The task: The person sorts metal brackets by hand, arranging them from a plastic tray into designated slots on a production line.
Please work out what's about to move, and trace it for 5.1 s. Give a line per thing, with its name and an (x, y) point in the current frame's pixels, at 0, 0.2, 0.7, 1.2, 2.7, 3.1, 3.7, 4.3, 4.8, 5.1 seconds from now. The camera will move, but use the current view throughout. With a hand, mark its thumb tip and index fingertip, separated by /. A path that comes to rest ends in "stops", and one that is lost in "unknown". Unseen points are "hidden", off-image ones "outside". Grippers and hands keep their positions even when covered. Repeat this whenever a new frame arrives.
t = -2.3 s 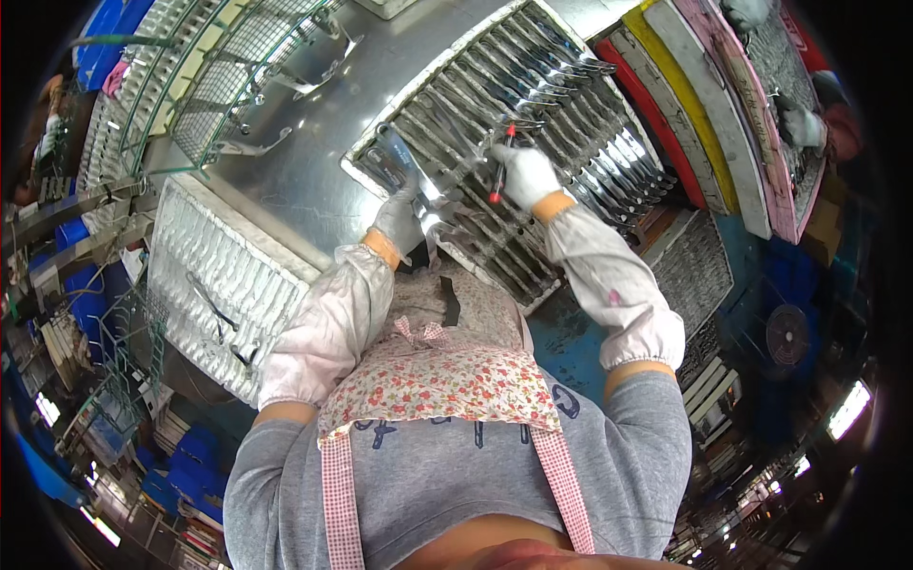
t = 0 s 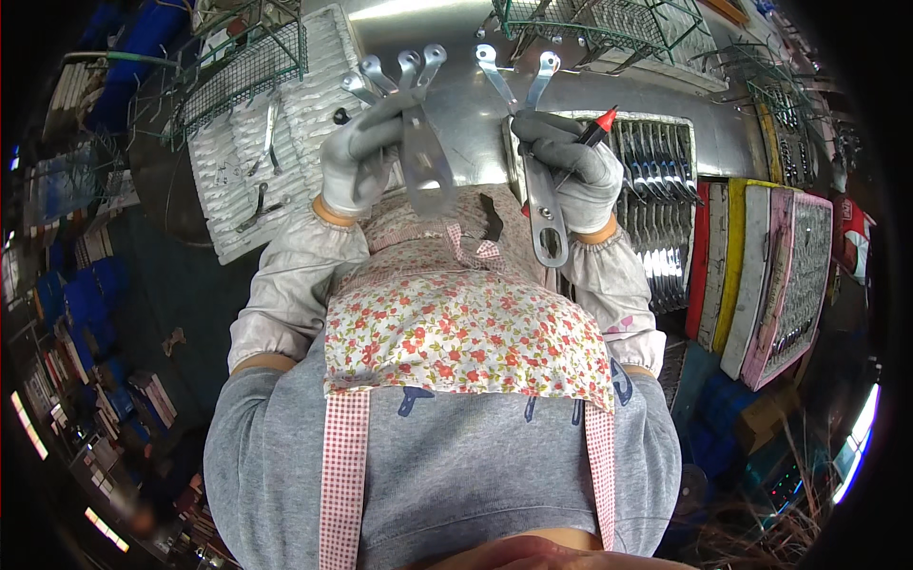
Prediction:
red and black marker pen: (585, 142) (586, 142) (589, 143) (583, 139) (433, 126) (414, 95) (471, 86) (512, 99) (476, 116) (581, 218)
bunch of Y-shaped metal brackets: (411, 128) (410, 146) (413, 146) (404, 134) (304, 152) (304, 127) (277, 125) (265, 12) hidden hidden
Y-shaped metal bracket: (531, 154) (532, 155) (540, 152) (540, 144) (423, 125) (428, 99) (488, 95) (519, 112) (464, 128) (400, 82)
left hand: (402, 133)/(410, 107) (411, 173)/(420, 139) (407, 174)/(430, 148) (410, 169)/(424, 137) (330, 169)/(334, 163) (321, 139)/(329, 137) (292, 125)/(301, 122) (268, 29)/(265, 14) (280, 95)/(281, 100) (271, 124)/(276, 137)
right hand: (532, 155)/(536, 147) (525, 158)/(537, 147) (527, 160)/(535, 151) (525, 152)/(529, 146) (425, 127)/(415, 114) (410, 98)/(400, 90) (443, 84)/(445, 86) (483, 98)/(483, 99) (469, 114)/(468, 103) (573, 215)/(579, 207)

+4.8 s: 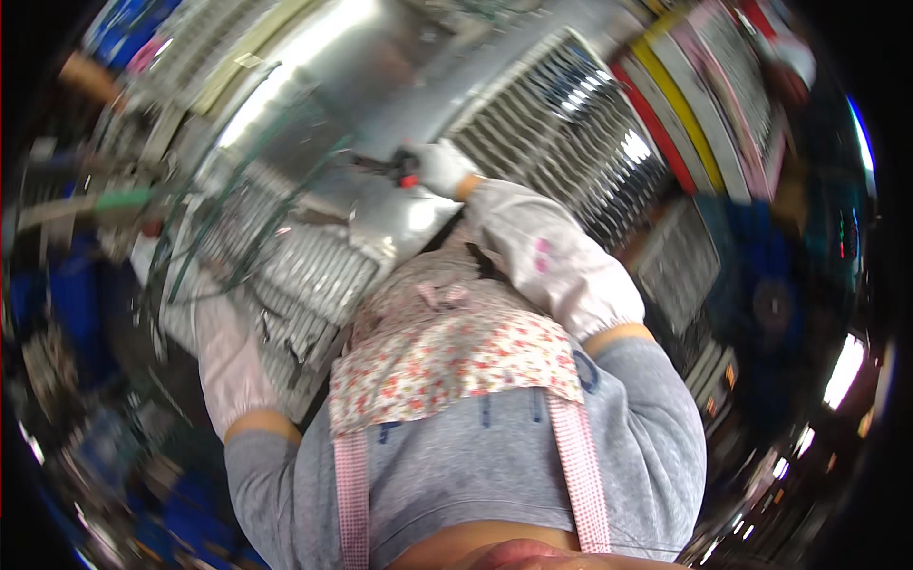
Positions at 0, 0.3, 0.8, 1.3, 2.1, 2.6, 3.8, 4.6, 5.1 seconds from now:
red and black marker pen: (407, 168) (544, 175) (589, 234) (588, 221) (597, 212) (607, 197) (603, 170) (671, 198) (674, 201)
Y-shaped metal bracket: (388, 168) (305, 175) hidden hidden hidden hidden hidden hidden hidden
bunch of Y-shaped metal brackets: hidden hidden hidden (566, 220) (560, 202) (564, 184) (538, 161) (534, 177) (531, 204)
Y-shaped metal bracket: hidden hidden hidden hidden hidden hidden (581, 164) (630, 182) (632, 177)
left hand: (226, 272)/(229, 272) (237, 296)/(250, 302) (485, 185)/(486, 194) (584, 229)/(586, 238) (571, 201)/(565, 210) (566, 190)/(567, 200) (517, 145)/(549, 142) (541, 199)/(538, 176) (525, 225)/(546, 211)
right hand: (400, 171)/(390, 163) (537, 178)/(536, 167) (590, 237)/(587, 230) (588, 228)/(587, 217) (600, 214)/(596, 208) (603, 197)/(603, 193) (589, 194)/(585, 158) (628, 210)/(641, 204) (632, 210)/(644, 207)

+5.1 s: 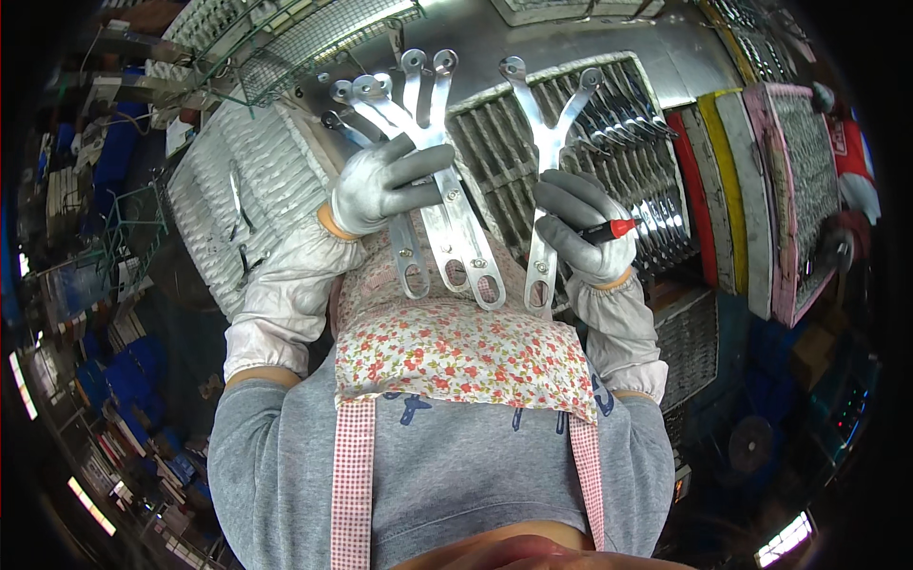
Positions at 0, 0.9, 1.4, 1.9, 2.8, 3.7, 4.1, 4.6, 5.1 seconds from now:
red and black marker pen: (602, 232) (557, 142) (520, 126) (478, 111) (454, 107) (393, 107) (351, 71) (367, 68) (387, 77)
bunch of Y-shaped metal brackets: (425, 178) (379, 167) (365, 165) (284, 169) (277, 161) (260, 168) (256, 92) outside (388, 7)
Y-shaped metal bracket: (548, 182) (488, 134) (453, 129) (419, 111) (426, 97) (369, 104) (330, 69) (346, 67) (360, 77)
left hand: (418, 199)/(433, 187) (376, 185)/(397, 165) (360, 194)/(368, 166) (297, 186)/(294, 162) (289, 190)/(292, 158) (270, 196)/(272, 161) (268, 99)/(271, 96) outside/(334, 16) (391, 7)/(395, 23)
right hand: (545, 226)/(543, 217) (490, 168)/(487, 150) (458, 155)/(453, 141) (431, 142)/(419, 125) (434, 107)/(427, 91) (377, 116)/(367, 99) (351, 79)/(334, 65) (361, 79)/(353, 65) (386, 88)/(375, 69)

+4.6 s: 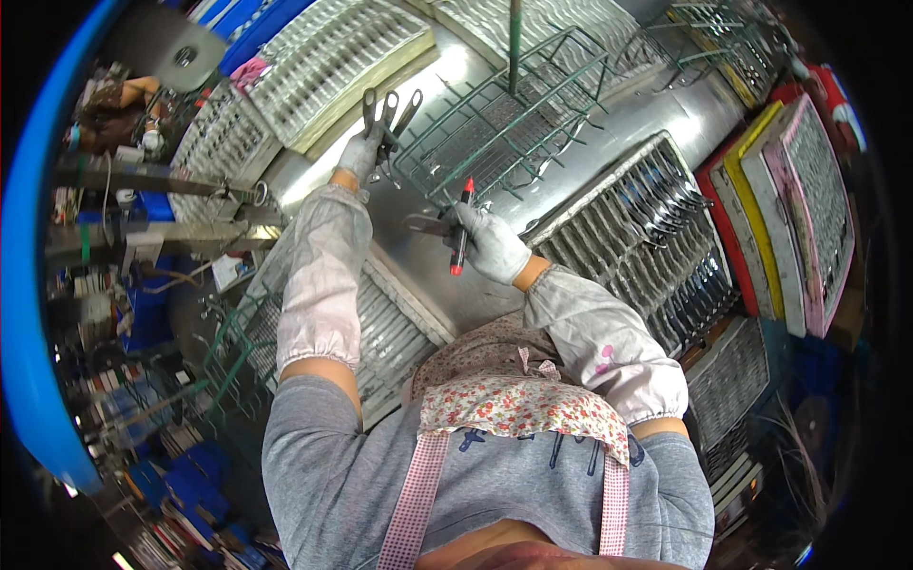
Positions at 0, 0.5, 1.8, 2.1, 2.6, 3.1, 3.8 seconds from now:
red and black marker pen: (462, 227) (490, 238) (513, 236) (523, 238) (583, 317) (571, 308) (618, 327)
bunch of Y-shaped metal brackets: (385, 125) (436, 127) (467, 164) hidden hidden hidden hidden
Y-shaped metal bracket: (439, 227) (462, 241) (485, 239) (496, 234) (570, 305) (549, 315) (596, 320)
Y-shaped metal bracket: hidden hidden hidden hidden (488, 189) (495, 322) (565, 270)
left hand: (372, 122)/(383, 145) (441, 128)/(445, 143) (445, 130)/(451, 121) (441, 165)/(439, 152) (466, 204)/(459, 203) (484, 323)/(491, 314) (550, 270)/(596, 263)
right hand: (458, 238)/(447, 224) (490, 249)/(476, 232) (507, 247)/(499, 234) (512, 246)/(508, 229) (567, 315)/(576, 300) (567, 315)/(563, 304) (596, 323)/(612, 309)

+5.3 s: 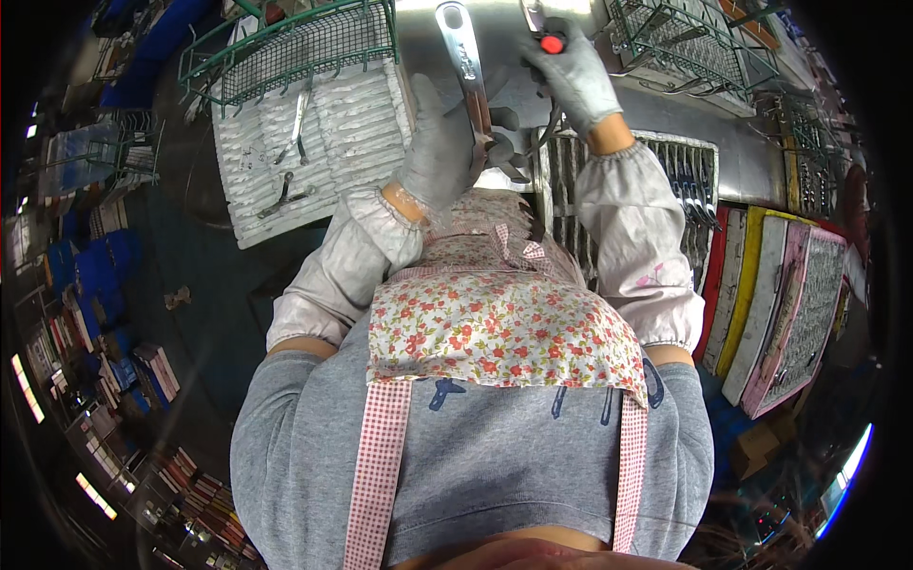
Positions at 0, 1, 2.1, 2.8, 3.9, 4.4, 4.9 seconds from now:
red and black marker pen: (551, 43) (668, 150) (688, 150) (598, 220) (662, 217) (643, 182) (657, 175)
Y-shaped metal bracket: (545, 78) (561, 208) (466, 156) (361, 153) hidden hidden hidden
Y-shaped metal bracket: (471, 85) (535, 200) (452, 163) (348, 156) (366, 144) stops
bunch of Y-shaped metal brackets: hidden hidden hidden hidden (593, 173) (584, 171) (582, 157)
left hand: (406, 80)/(505, 86) (555, 211)/(584, 182) (470, 168)/(473, 162) (363, 147)/(372, 160) (602, 180)/(603, 192) (596, 173)/(596, 187) (588, 162)/(593, 176)
right hand: (512, 48)/(536, 40) (634, 136)/(643, 108) (671, 129)/(667, 117) (601, 215)/(599, 200) (656, 220)/(658, 209) (622, 183)/(633, 177) (645, 180)/(648, 172)

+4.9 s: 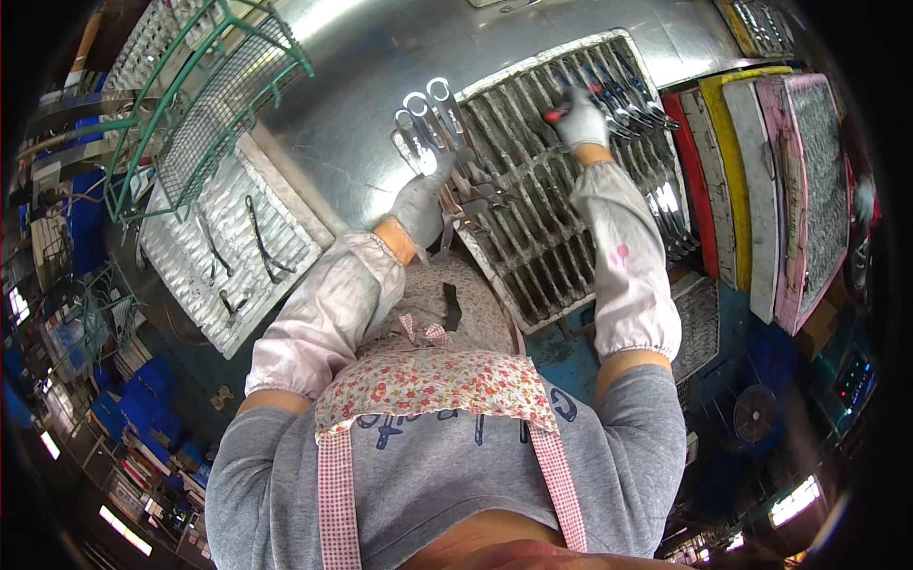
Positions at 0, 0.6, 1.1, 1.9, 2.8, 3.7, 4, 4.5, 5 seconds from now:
red and black marker pen: (571, 104) (604, 132) (563, 186) (572, 242) (453, 145) (455, 76) (475, 74) (490, 79) (494, 88)
bunch of Y-shaped metal brackets: (442, 150) (395, 151) (326, 188) (380, 284) (303, 202) (320, 150) (271, 161) (242, 193) hidden
Y-shaped metal bracket: hidden (594, 111) (537, 141) (504, 272) (417, 122) (432, 67) (449, 61) (466, 64) (478, 67)
left hand: (447, 154)/(470, 161) (339, 125)/(403, 124) (359, 201)/(376, 166) (387, 315)/(392, 287) (319, 218)/(322, 198) (332, 157)/(333, 160) (285, 167)/(300, 169) (252, 174)/(247, 162) (241, 47)/(259, 37)
right hand: (558, 117)/(559, 105) (571, 159)/(585, 120) (525, 182)/(532, 156) (511, 263)/(507, 266) (428, 151)/(430, 131) (431, 78)/(434, 69) (451, 74)/(450, 66) (466, 77)/(467, 70) (476, 89)/(477, 73)

